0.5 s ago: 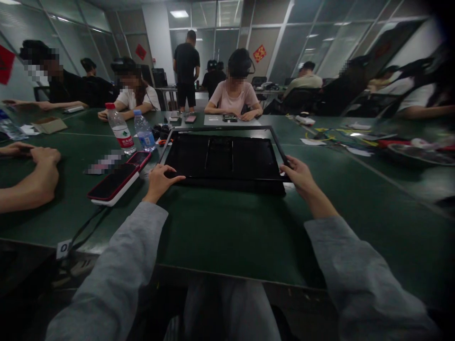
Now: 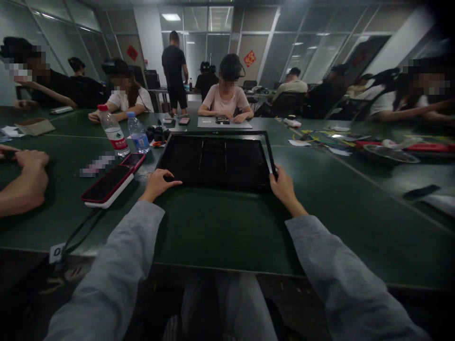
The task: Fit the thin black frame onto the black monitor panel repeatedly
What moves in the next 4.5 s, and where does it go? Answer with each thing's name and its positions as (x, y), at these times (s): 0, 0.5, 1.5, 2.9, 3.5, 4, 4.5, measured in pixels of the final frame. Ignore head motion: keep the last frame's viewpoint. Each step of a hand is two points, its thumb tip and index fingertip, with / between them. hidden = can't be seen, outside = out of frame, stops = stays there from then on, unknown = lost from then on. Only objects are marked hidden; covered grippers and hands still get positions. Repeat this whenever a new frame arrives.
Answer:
thin black rectangular frame: (217, 157) (214, 162) (214, 162) hidden hidden hidden (296, 128)
black monitor panel: (217, 163) (217, 163) (214, 163) hidden hidden (326, 163) (326, 163)
left hand: (180, 182)/(172, 179) (166, 166)/(159, 160) (164, 170)/(160, 170) (159, 169)/(161, 176) (159, 169)/(161, 177) (159, 169)/(162, 177) (156, 164)/(160, 174)

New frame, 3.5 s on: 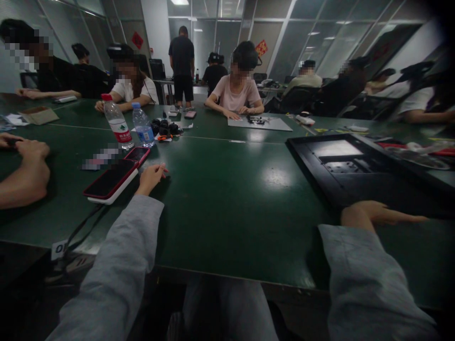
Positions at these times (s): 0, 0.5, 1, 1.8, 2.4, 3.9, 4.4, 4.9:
thin black rectangular frame: hidden hidden (318, 127) (221, 165) (221, 168) (225, 168) (223, 164) (234, 145)
left hand: (164, 164)/(166, 173) (164, 164)/(167, 173) (161, 160)/(165, 170) (161, 168)/(162, 167) (165, 171)/(164, 168) (187, 181)/(184, 175) (185, 180)/(178, 178) (184, 173)/(177, 172)

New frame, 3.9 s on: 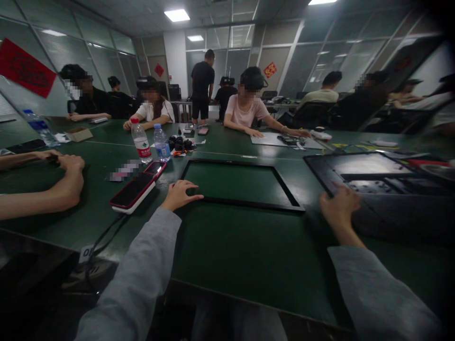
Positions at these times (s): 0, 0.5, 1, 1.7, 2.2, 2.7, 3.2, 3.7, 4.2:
thin black rectangular frame: (237, 184) (236, 179) (246, 162) (254, 145) (245, 172) (236, 172) (230, 178) stops
black monitor panel: (384, 189) hidden hidden (277, 176) (234, 179) stops
left hand: (200, 195)/(198, 188) (198, 194)/(192, 191) (197, 187)/(191, 186) (195, 181)/(188, 181) (197, 189)/(189, 184) (193, 198)/(185, 193) (178, 179)/(173, 174) (179, 178)/(175, 181) (177, 178)/(173, 181)

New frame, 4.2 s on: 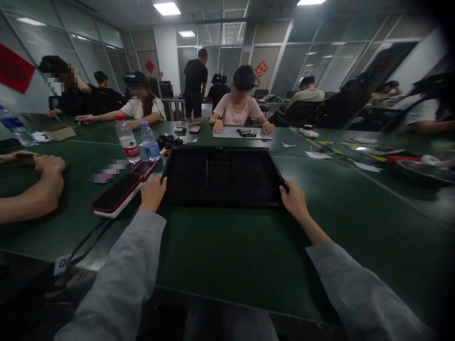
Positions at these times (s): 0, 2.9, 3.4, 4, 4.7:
thin black rectangular frame: (222, 175) hidden hidden (232, 174) (221, 178)
black monitor panel: (222, 176) (375, 187) stops
left hand: (166, 179)/(162, 181) (165, 183)/(158, 188) (167, 180)/(163, 181) (171, 176)/(171, 177) (167, 182)/(165, 181)

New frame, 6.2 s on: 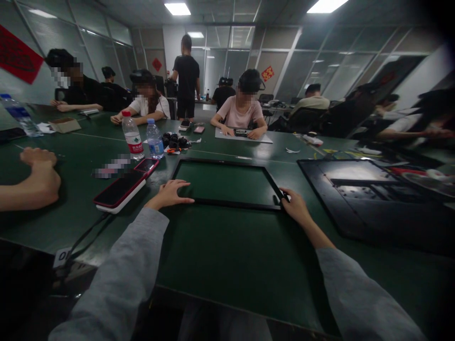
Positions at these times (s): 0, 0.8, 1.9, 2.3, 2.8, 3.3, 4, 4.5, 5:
left hand: (192, 200)/(190, 185) (191, 199)/(186, 195) stops

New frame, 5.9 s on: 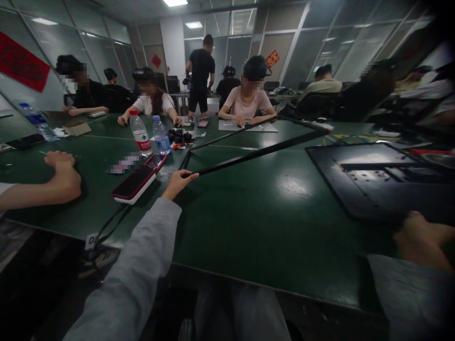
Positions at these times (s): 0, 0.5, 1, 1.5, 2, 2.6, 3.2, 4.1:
thin black rectangular frame: (249, 144) (240, 121) (247, 134) (233, 159) (230, 165) (227, 168) stops
left hand: (199, 174)/(193, 176) (193, 166)/(187, 172) (194, 172)/(187, 171) (194, 186)/(187, 183) (191, 179)/(184, 183) (172, 170)/(170, 169) stops

